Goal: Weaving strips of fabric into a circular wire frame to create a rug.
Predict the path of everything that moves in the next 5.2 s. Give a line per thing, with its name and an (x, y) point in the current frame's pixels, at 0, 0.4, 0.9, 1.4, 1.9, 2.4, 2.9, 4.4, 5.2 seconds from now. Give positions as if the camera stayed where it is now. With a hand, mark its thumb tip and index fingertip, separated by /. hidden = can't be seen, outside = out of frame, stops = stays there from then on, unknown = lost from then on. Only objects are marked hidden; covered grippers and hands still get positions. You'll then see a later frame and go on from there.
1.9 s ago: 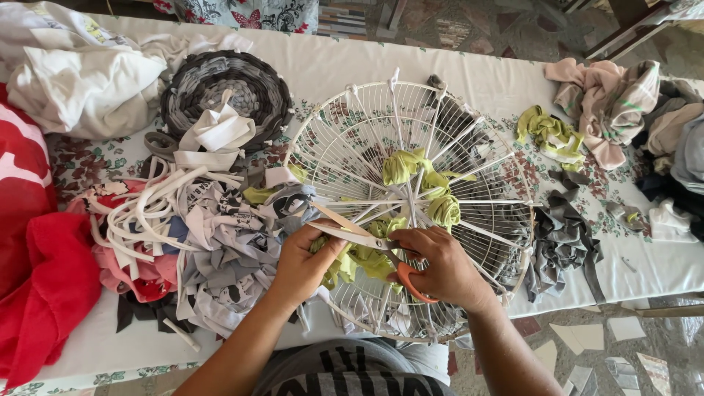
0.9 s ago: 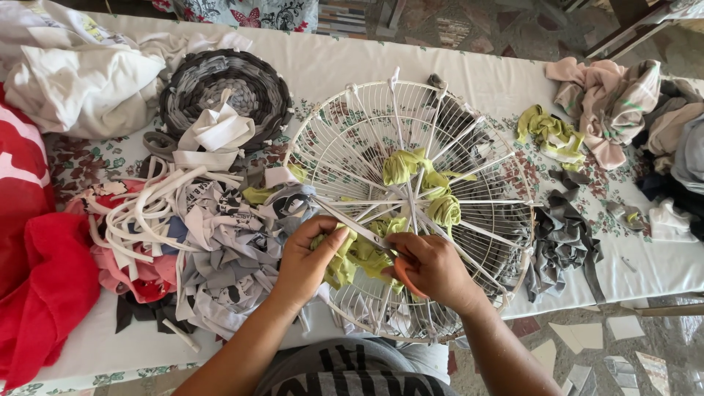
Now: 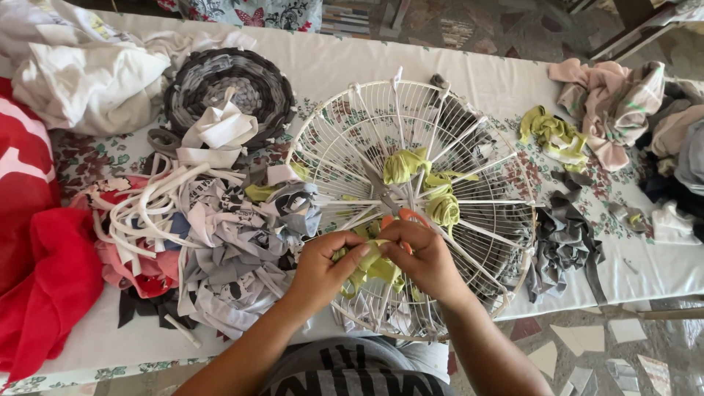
left hand: (374, 254)/(376, 254) (358, 244)/(359, 227) (378, 264)/(376, 241) (364, 251)/(369, 248) (368, 250)/(369, 240) (368, 250)/(369, 247) (365, 252)/(363, 248) (371, 260)/(378, 252) (365, 247)/(369, 245)
right hand: (382, 253)/(380, 253) (397, 231)/(398, 230) (378, 239)/(379, 239) (374, 247)/(375, 243) (375, 248)/(374, 245) (376, 247)/(374, 244) (373, 255)/(375, 245) (391, 242)/(385, 241) (379, 251)/(380, 253)

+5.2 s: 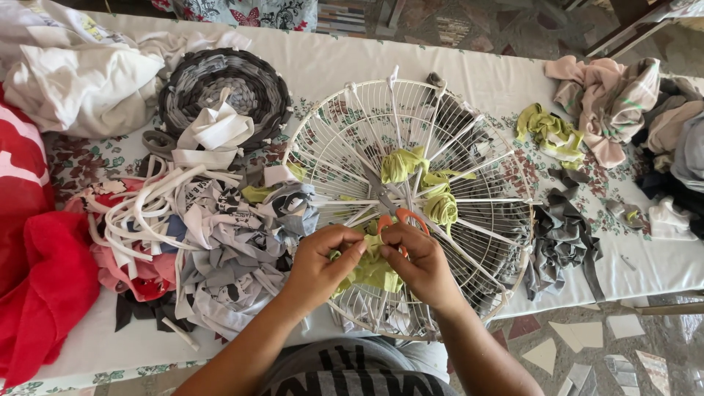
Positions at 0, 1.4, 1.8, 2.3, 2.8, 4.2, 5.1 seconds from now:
lime green fabric strip: (371, 264) (342, 259) (385, 233) (363, 250) (406, 230) (389, 249) (387, 261)
left hand: (365, 246)/(368, 244) (327, 211)/(323, 204) (345, 245)/(336, 251) (339, 233)/(335, 242) (258, 184)/(265, 218) (355, 242)/(351, 239) (377, 254)/(382, 248)
right hand: (378, 250)/(380, 252) (340, 285)/(336, 285) (451, 210)/(438, 212) (368, 257)/(372, 257) (464, 183)/(451, 180) (405, 218)/(404, 221) (385, 242)/(385, 243)

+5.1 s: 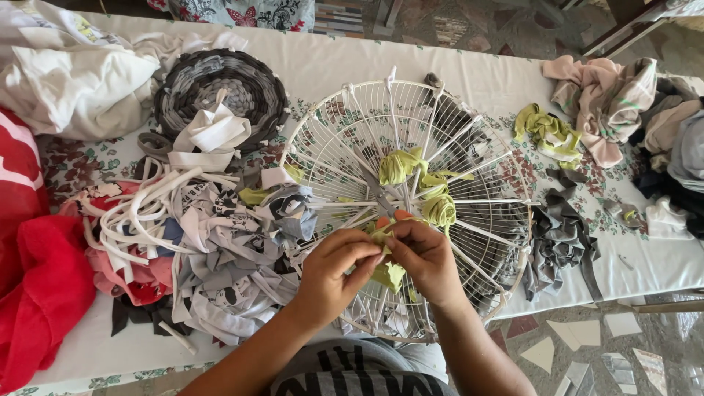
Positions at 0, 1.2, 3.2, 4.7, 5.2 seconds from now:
lime green fabric strip: (386, 262) (379, 254) (373, 255) (448, 248) (431, 247)
left hand: (376, 255)/(381, 249) (370, 259)/(369, 251) (354, 247)/(355, 244) (338, 254)/(339, 256) (340, 248)/(340, 246)
right hand: (384, 242)/(384, 244) (382, 268)/(379, 266) (380, 255)/(373, 246) (484, 214)/(473, 229) (425, 223)/(421, 231)

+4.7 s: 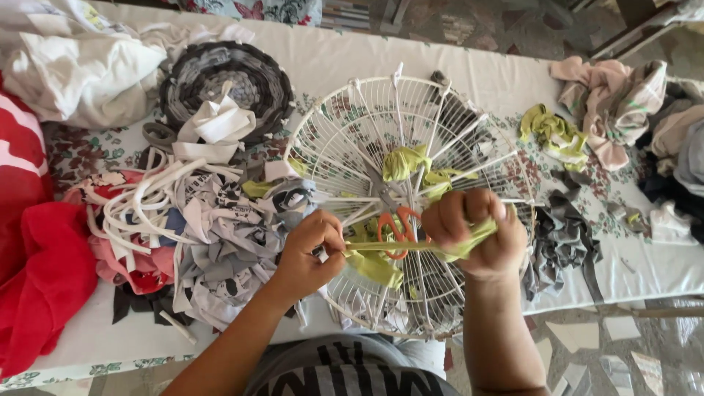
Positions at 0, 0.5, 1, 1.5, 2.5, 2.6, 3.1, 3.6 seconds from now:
lime green fabric strip: (453, 246) (435, 246) (419, 234) (387, 243) (422, 224) (425, 220) (431, 258) (441, 249)
left hand: (342, 251)/(343, 254) (344, 246)/(344, 244) (346, 246)/(348, 247) (369, 253)/(377, 246) (393, 288)/(375, 296) (398, 292)/(379, 301) (408, 291)/(378, 311) (400, 267)/(396, 241)
right hand: (490, 214)/(478, 229) (430, 221)/(426, 229) (403, 245)/(402, 234) (387, 226)/(390, 235) (441, 177)/(439, 185) (441, 179)/(433, 182) (473, 197)/(475, 219) (478, 204)/(478, 223)

